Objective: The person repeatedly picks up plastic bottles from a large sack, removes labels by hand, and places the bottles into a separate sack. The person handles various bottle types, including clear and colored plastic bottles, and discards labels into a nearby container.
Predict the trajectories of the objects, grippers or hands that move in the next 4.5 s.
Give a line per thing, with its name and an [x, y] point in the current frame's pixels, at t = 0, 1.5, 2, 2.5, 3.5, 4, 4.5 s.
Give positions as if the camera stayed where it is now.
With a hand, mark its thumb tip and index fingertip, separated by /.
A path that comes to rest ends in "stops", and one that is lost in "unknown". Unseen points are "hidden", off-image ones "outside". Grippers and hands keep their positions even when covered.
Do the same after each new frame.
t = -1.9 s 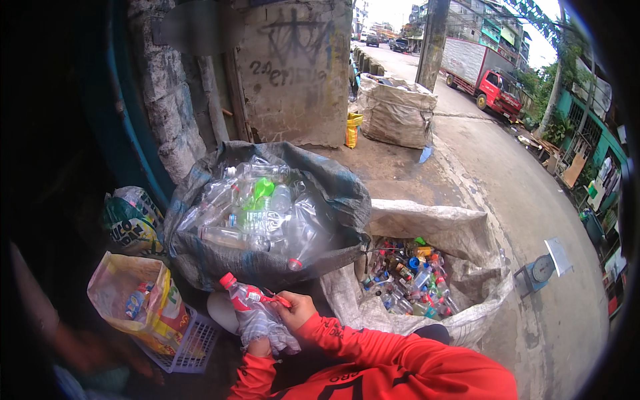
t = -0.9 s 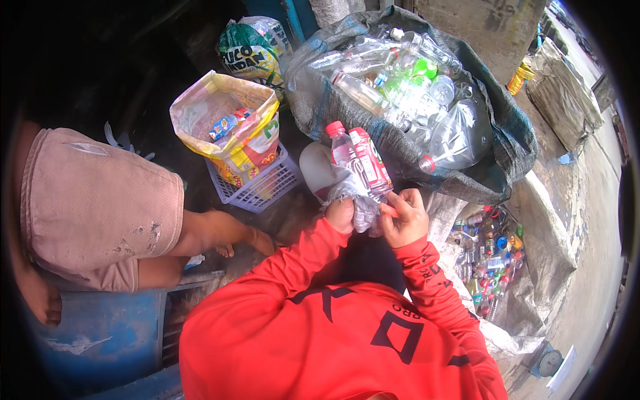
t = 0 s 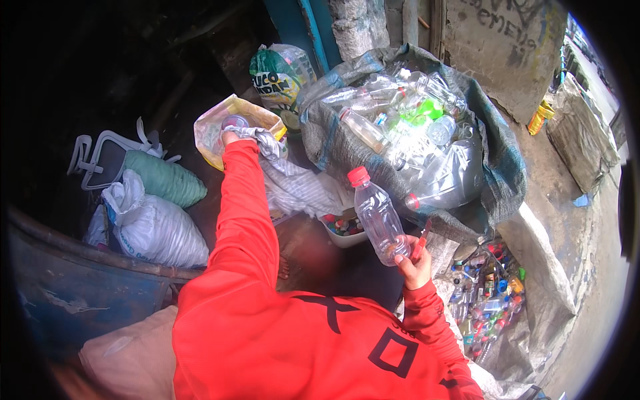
clear plastic bottle with red cap: [378, 217] [350, 218] [326, 244] [328, 235] [377, 239] [407, 235] hidden
red utility knife: [420, 245] [393, 248] [371, 248] [379, 245] [412, 269] [428, 276] [441, 228]
pale striped cloth rag: [290, 178] [282, 175] [287, 226] [287, 217] [338, 232] [340, 231] [332, 229]
left hand: [228, 130]/[234, 126] [266, 172]/[285, 160] [289, 211]/[303, 202] [284, 218]/[294, 211] [337, 219]/[334, 217] [339, 220]/[335, 217] [329, 222]/[327, 218]
right hand: [393, 257]/[399, 237] [370, 255]/[361, 247] [361, 246]/[346, 257] [357, 249]/[359, 239] [387, 271]/[399, 252] [421, 273]/[413, 260] [422, 221]/[420, 210]

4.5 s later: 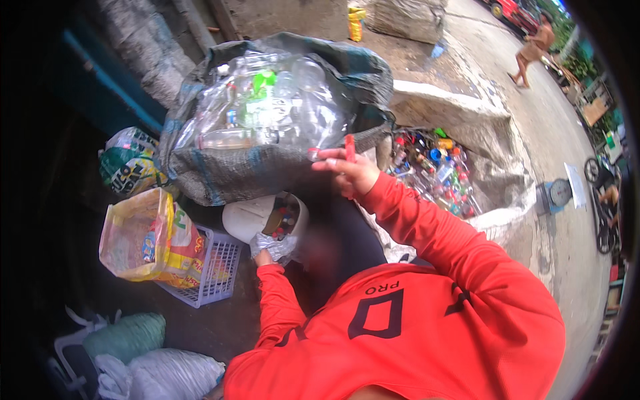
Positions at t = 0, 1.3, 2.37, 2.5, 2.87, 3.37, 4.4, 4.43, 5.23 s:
red utility knife: [350, 149] [453, 169] [496, 153] [491, 145] [469, 153] [434, 156] [373, 104] [368, 103] [299, 200]
pale striped cloth rag: [274, 245] [311, 216] [360, 200] [390, 198] [402, 234] [404, 224] [338, 237] [337, 233] [313, 280]
clear Bonus soap bottle with purple label: hidden [440, 180] [450, 181] [438, 188] [425, 205] [424, 199] [358, 176] [358, 173] [302, 277]
purple bottle cap: hidden hidden [478, 162] [470, 159] [447, 169] [440, 171] [374, 132] [374, 129] [304, 210]
left hand: [266, 242]/[262, 241] [319, 217]/[306, 200] [365, 193]/[365, 181] [393, 191]/[408, 183] [424, 206]/[437, 197] [408, 219]/[400, 186] [321, 207]/[334, 190] [323, 207]/[334, 190] [304, 275]/[317, 262]
right hand: [331, 157]/[321, 154] [446, 168]/[455, 172] [482, 171]/[477, 157] [476, 170]/[469, 156] [454, 178]/[443, 163] [429, 165]/[439, 159] [379, 135]/[374, 120] [373, 136]/[370, 123] [302, 222]/[305, 210]

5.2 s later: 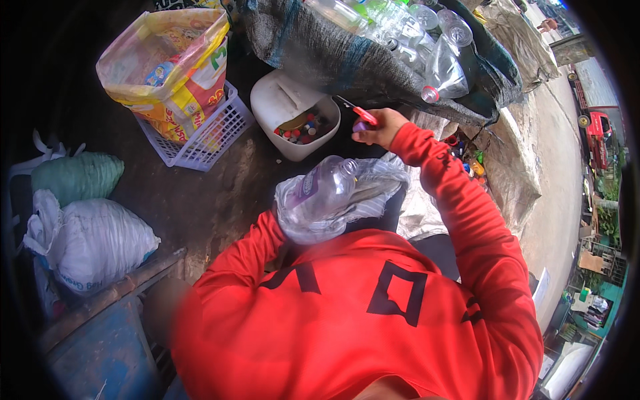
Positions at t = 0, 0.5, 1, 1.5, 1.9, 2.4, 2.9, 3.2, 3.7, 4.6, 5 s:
red utility knife: [363, 114] [407, 171] [422, 177] [500, 174] [504, 188] [499, 192] [492, 188] [499, 191] [501, 191] [494, 188] [493, 194]
pale striped cloth rag: [345, 200] [351, 194] [387, 175] [438, 216] [444, 224] [445, 228] [442, 228] [445, 212] [439, 199] [434, 203] [433, 196]
clear Bonus soap bottle with purple label: [323, 190] [325, 178] [396, 103] [452, 156] [457, 170] [456, 176] [449, 174] [451, 169] [447, 163] [443, 166] [443, 160]
left hand: [344, 189]/[357, 184] [332, 171]/[342, 164] [382, 137]/[394, 126] [455, 189]/[459, 167] [466, 212]/[469, 185] [466, 221]/[468, 191] [458, 228]/[462, 197] [461, 217]/[464, 182] [454, 217]/[454, 177] [447, 218]/[447, 176] [446, 212]/[444, 170]
right hand: [353, 136]/[359, 127] [394, 170]/[400, 152] [410, 173]/[412, 171] [501, 187]/[501, 177] [505, 201]/[505, 188] [501, 205]/[498, 194] [494, 201]/[490, 188] [490, 188]/[502, 177] [488, 183]/[491, 180] [483, 182]/[482, 183] [480, 187]/[484, 184]

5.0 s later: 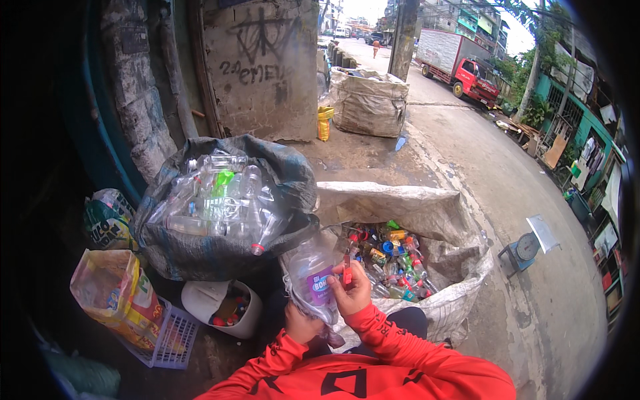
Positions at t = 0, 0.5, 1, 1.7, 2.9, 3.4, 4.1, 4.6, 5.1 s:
red utility knife: [347, 273] [350, 268] [352, 271] [356, 270] [354, 274] [321, 248] [339, 260] [350, 268] [328, 234]
left hand: [331, 312]/[310, 286] [331, 313]/[309, 288] [330, 316]/[315, 293] [330, 315]/[310, 291] [330, 317]/[313, 293] [323, 312]/[310, 292] [326, 310]/[316, 291] [306, 307]/[303, 289] [317, 309]/[316, 294]
right hand: [330, 279]/[333, 274] [335, 272]/[338, 269] [340, 273]/[343, 272] [339, 269]/[344, 271] [342, 273]/[346, 271] [327, 251]/[329, 239] [182, 354]/[160, 316] [335, 285]/[343, 270] [341, 260]/[336, 232]

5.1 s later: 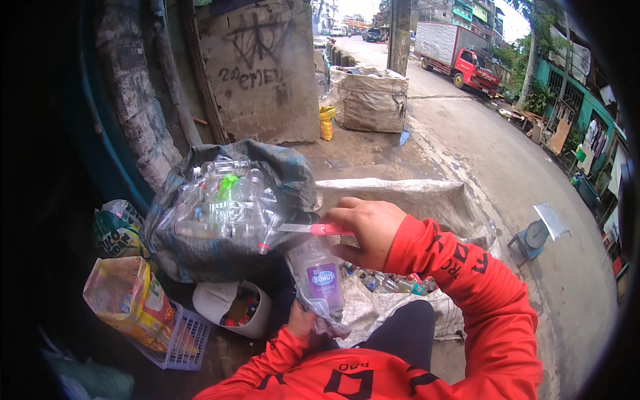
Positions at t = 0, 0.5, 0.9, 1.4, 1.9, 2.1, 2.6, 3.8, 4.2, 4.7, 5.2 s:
red utility knife: [322, 229] [308, 229] [294, 228] [354, 260] [360, 264] [363, 262] [373, 256] [353, 247] [343, 252] [350, 257] [342, 259]
pale striped cloth rag: [322, 312] [306, 305] [322, 312] [317, 301] [320, 301] [320, 301] [324, 306] [310, 304] [307, 313] [312, 319] [311, 323]
clear Bonus soap bottle with purple label: [319, 276] [322, 283] [309, 272] [325, 257] [321, 261] [322, 261] [330, 268] [323, 266] [321, 270] [326, 274] [329, 278]
left hand: [321, 304]/[320, 289] [322, 305]/[322, 292] [312, 294]/[313, 282] [310, 283]/[315, 271] [316, 282]/[323, 266] [315, 283]/[326, 267] [323, 287]/[332, 266] [298, 279]/[325, 270] [307, 281]/[324, 274] [314, 282]/[328, 275] [309, 292]/[324, 287]
right hand: [335, 253]/[330, 227] [161, 344]/[128, 288] [306, 262]/[306, 230] [326, 283]/[342, 241] [335, 280]/[344, 249] [337, 281]/[344, 251] [348, 264]/[353, 254] [357, 253]/[354, 256] [348, 255]/[352, 263] [340, 261]/[357, 269] [341, 265]/[357, 275]

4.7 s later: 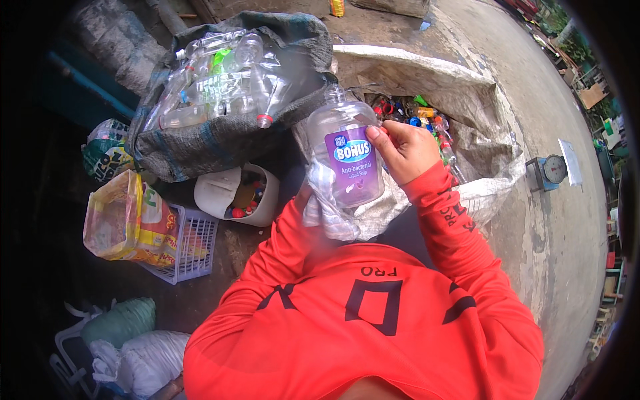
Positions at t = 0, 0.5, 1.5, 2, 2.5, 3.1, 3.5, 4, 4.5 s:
red utility knife: [380, 129] [370, 131] [373, 133] [366, 147] [382, 165] [404, 167] [390, 159] [396, 174] [391, 171]
pale striped cloth rag: [328, 208] [327, 211] [325, 211] [329, 221] [327, 227] [333, 215] [341, 213] [343, 203] [326, 177]
clear Bonus soap bottle with purple label: [346, 151] [349, 156] [344, 154] [349, 165] [349, 174] [344, 161] [348, 161] [339, 155] [349, 166]
left hand: [330, 161]/[349, 152] [324, 173]/[341, 166] [325, 171]/[346, 164] [328, 182]/[348, 172] [329, 184]/[349, 173] [331, 172]/[348, 157] [335, 184]/[341, 157] [348, 181]/[339, 152] [343, 191]/[332, 152]
right hand: [368, 133]/[387, 147] [370, 139]/[388, 154] [377, 137]/[391, 150] [367, 152]/[394, 164] [368, 166]/[397, 171] [369, 160]/[376, 130] [376, 153]/[377, 146] [383, 141]/[374, 155] [375, 163]/[371, 170]

